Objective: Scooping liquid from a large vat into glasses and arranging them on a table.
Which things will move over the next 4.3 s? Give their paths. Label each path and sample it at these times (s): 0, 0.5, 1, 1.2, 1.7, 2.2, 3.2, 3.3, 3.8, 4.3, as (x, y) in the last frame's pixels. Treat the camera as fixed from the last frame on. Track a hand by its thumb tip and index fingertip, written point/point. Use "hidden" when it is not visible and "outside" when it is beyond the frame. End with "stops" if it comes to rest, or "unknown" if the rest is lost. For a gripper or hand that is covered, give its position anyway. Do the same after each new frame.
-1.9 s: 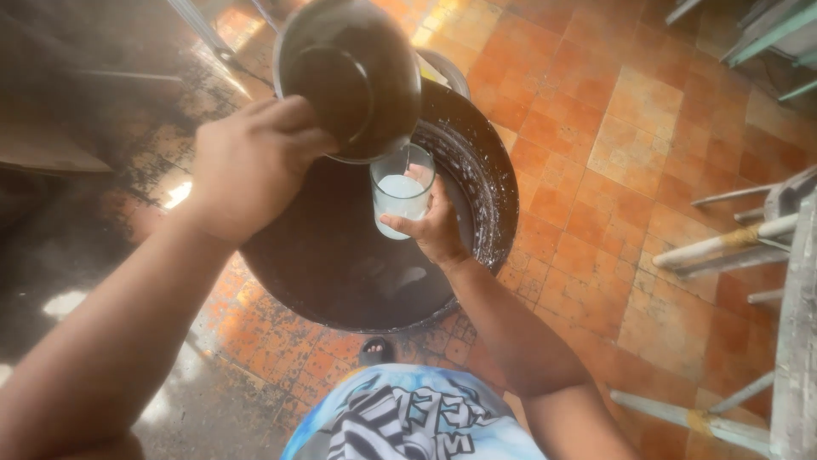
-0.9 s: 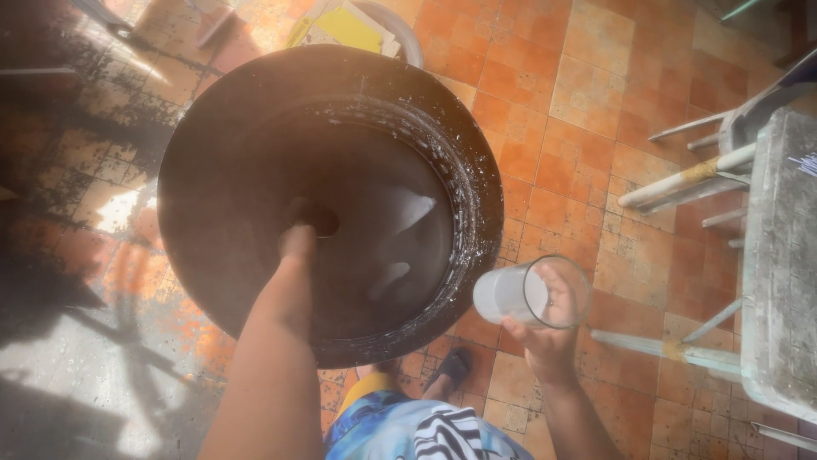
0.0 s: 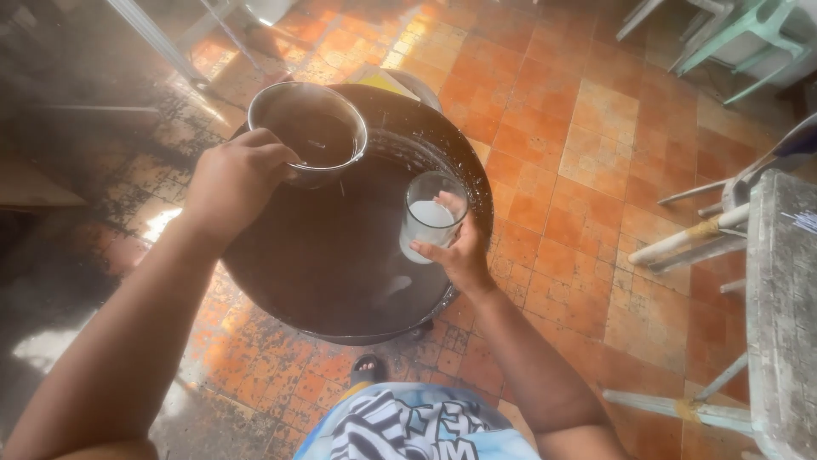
small steel pot: (308, 132) (279, 124) (290, 106) (295, 101) (316, 97) (319, 92) (325, 83) (324, 82) (325, 81) (298, 87)
clear drinking glass: (431, 218) (403, 210) (393, 203) (386, 199) (380, 196) (380, 198) (379, 198) (378, 198) (375, 197) (410, 209)
left hand: (292, 166)/(290, 167) (252, 172)/(255, 169) (261, 159)/(261, 164) (267, 154)/(264, 162) (280, 155)/(263, 173) (283, 153)/(255, 175) (293, 151)/(260, 165) (290, 151)/(260, 167) (286, 145)/(263, 162) (277, 143)/(277, 141)
right hand: (409, 249)/(441, 200) (383, 242)/(414, 186) (376, 236)/(405, 178) (371, 234)/(400, 176) (363, 226)/(393, 169) (362, 228)/(392, 170) (359, 228)/(387, 172) (360, 229)/(386, 173) (358, 228)/(385, 170) (391, 241)/(422, 178)

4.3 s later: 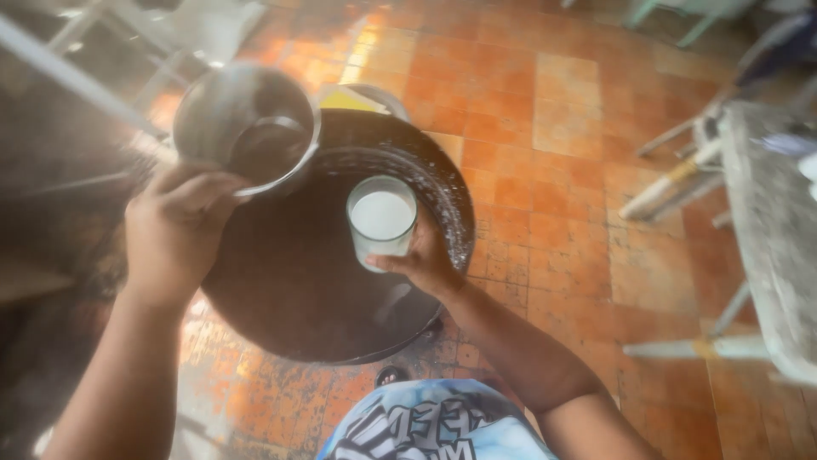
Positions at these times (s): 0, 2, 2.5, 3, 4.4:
small steel pot: (246, 130) hidden hidden outside outside
clear drinking glass: (382, 222) outside outside outside outside
right hand: (369, 258)/(387, 190) outside outside outside outside

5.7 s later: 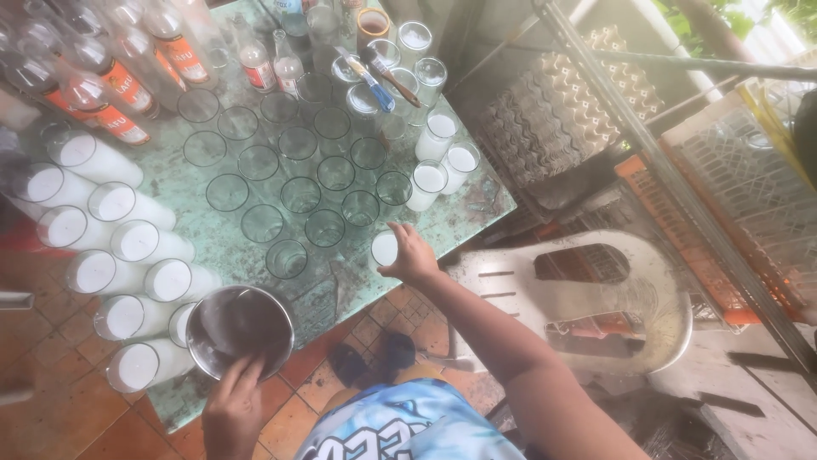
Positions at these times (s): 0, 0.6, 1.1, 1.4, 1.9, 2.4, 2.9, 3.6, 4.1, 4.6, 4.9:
small steel pot: (240, 333) (221, 324) (245, 292) (254, 291) (255, 299) (255, 305) (255, 306) (258, 300) (250, 295) (233, 324) (239, 345)
clear drinking glass: (387, 249) (427, 153) (421, 122) (411, 132) (404, 146) stops
clear drinking glass: (392, 190) (392, 190) (392, 190) (392, 190) (392, 190) (392, 190) (392, 190) (392, 190) (394, 191) (401, 222) (401, 224)
left hand: (244, 381)/(261, 358) (236, 367)/(248, 350) (263, 330)/(276, 311) (277, 323)/(286, 306) (285, 328)/(289, 311) (284, 338)/(290, 317) (282, 337)/(290, 317) (283, 334)/(291, 314) (261, 344)/(281, 319) (240, 372)/(260, 353) (253, 394)/(265, 374)
right hand: (377, 271)/(391, 221) (416, 169)/(457, 76) (410, 130)/(437, 53) (401, 139)/(424, 69) (395, 153)/(415, 88) (394, 153)/(413, 90) (392, 153)/(412, 92) (389, 148)/(422, 93) (398, 212)/(397, 206) (404, 251)/(425, 219) (385, 249)/(414, 211)

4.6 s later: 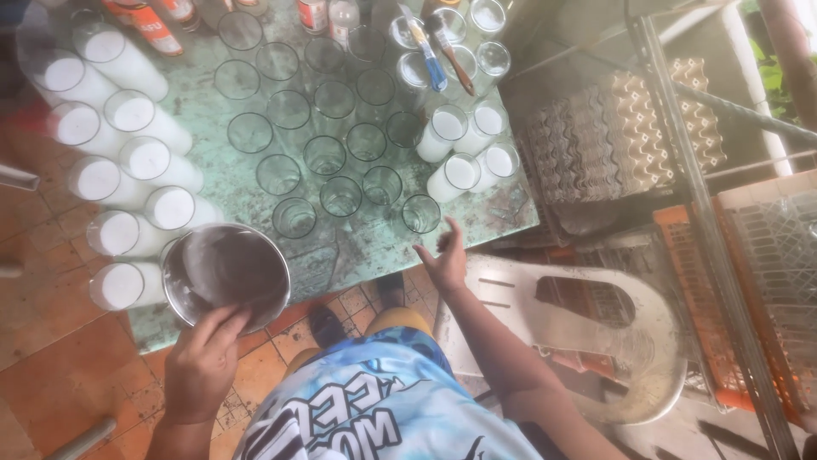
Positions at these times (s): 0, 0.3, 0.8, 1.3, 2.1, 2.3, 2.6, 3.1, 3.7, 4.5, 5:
small steel pot: (226, 279) (226, 302) (222, 360) outside outside outside outside outside outside outside outside
clear drinking glass: (420, 215) (419, 216) (385, 270) outside outside outside outside outside outside outside outside
left hand: (221, 329)/(246, 315) (229, 354)/(246, 337) (258, 404)/(258, 389) outside outside outside outside outside outside outside outside
right hand: (415, 245)/(445, 218) (396, 237)/(436, 206) (385, 299)/(376, 252) outside outside outside outside outside outside outside outside

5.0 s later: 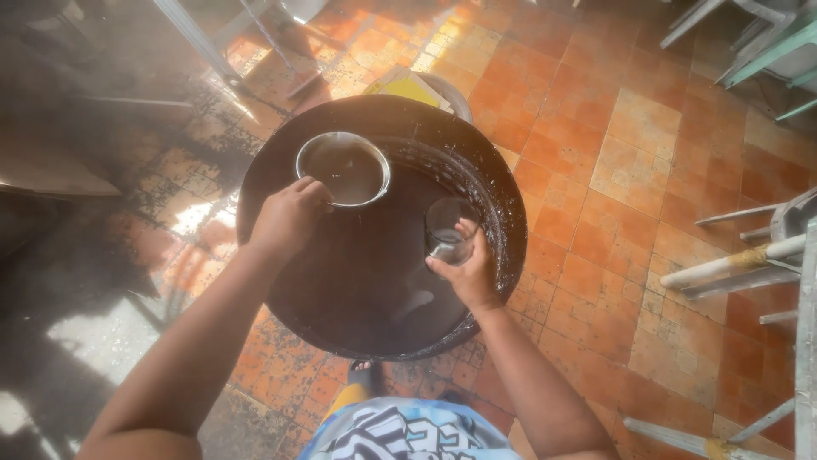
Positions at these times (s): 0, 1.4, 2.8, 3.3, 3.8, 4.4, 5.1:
small steel pot: (342, 170) (321, 143) (335, 141) (338, 136) (346, 138) (362, 142) (400, 141)
clear drinking glass: (451, 231) (417, 214) (398, 212) stops
left hand: (325, 205)/(319, 204) (297, 190)/(294, 187) (303, 183)/(281, 190) (299, 170)/(279, 186) (308, 172)/(286, 189) (326, 181)/(313, 197) (344, 209)/(344, 215)
right hand: (425, 261)/(461, 223) (398, 245)/(433, 195) (380, 241)/(415, 191) (382, 240)/(418, 190) stops

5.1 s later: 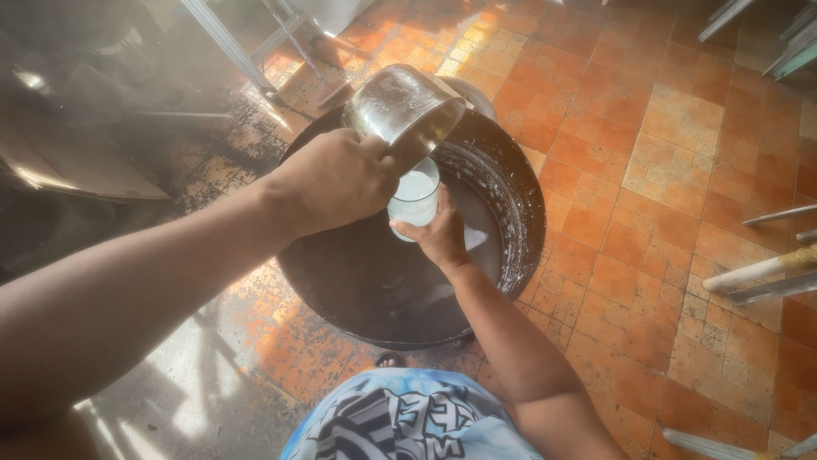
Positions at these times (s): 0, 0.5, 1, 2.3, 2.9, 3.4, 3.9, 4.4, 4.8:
small steel pot: (402, 118) (383, 116) (346, 212) (357, 136) (324, 124) (328, 124) (339, 122) (344, 121) (346, 119)
clear drinking glass: (412, 199) (429, 207) (475, 234) (462, 223) (428, 211) (416, 214) (401, 213) stops
left hand: (351, 183)/(351, 188) (350, 158)/(341, 165) (343, 224)/(346, 225) (335, 175)/(331, 173) (295, 174)/(286, 174) (302, 175)/(289, 181) (310, 174)/(282, 187) (315, 176)/(285, 192) (255, 159)/(280, 198)
right hand: (394, 221)/(430, 180) (408, 232)/(447, 190) (448, 258)/(489, 220) (440, 253)/(479, 205) (409, 249)/(449, 194) (395, 249)/(432, 194) (379, 248)/(416, 192) (375, 246)/(411, 189) (376, 243)/(405, 189)

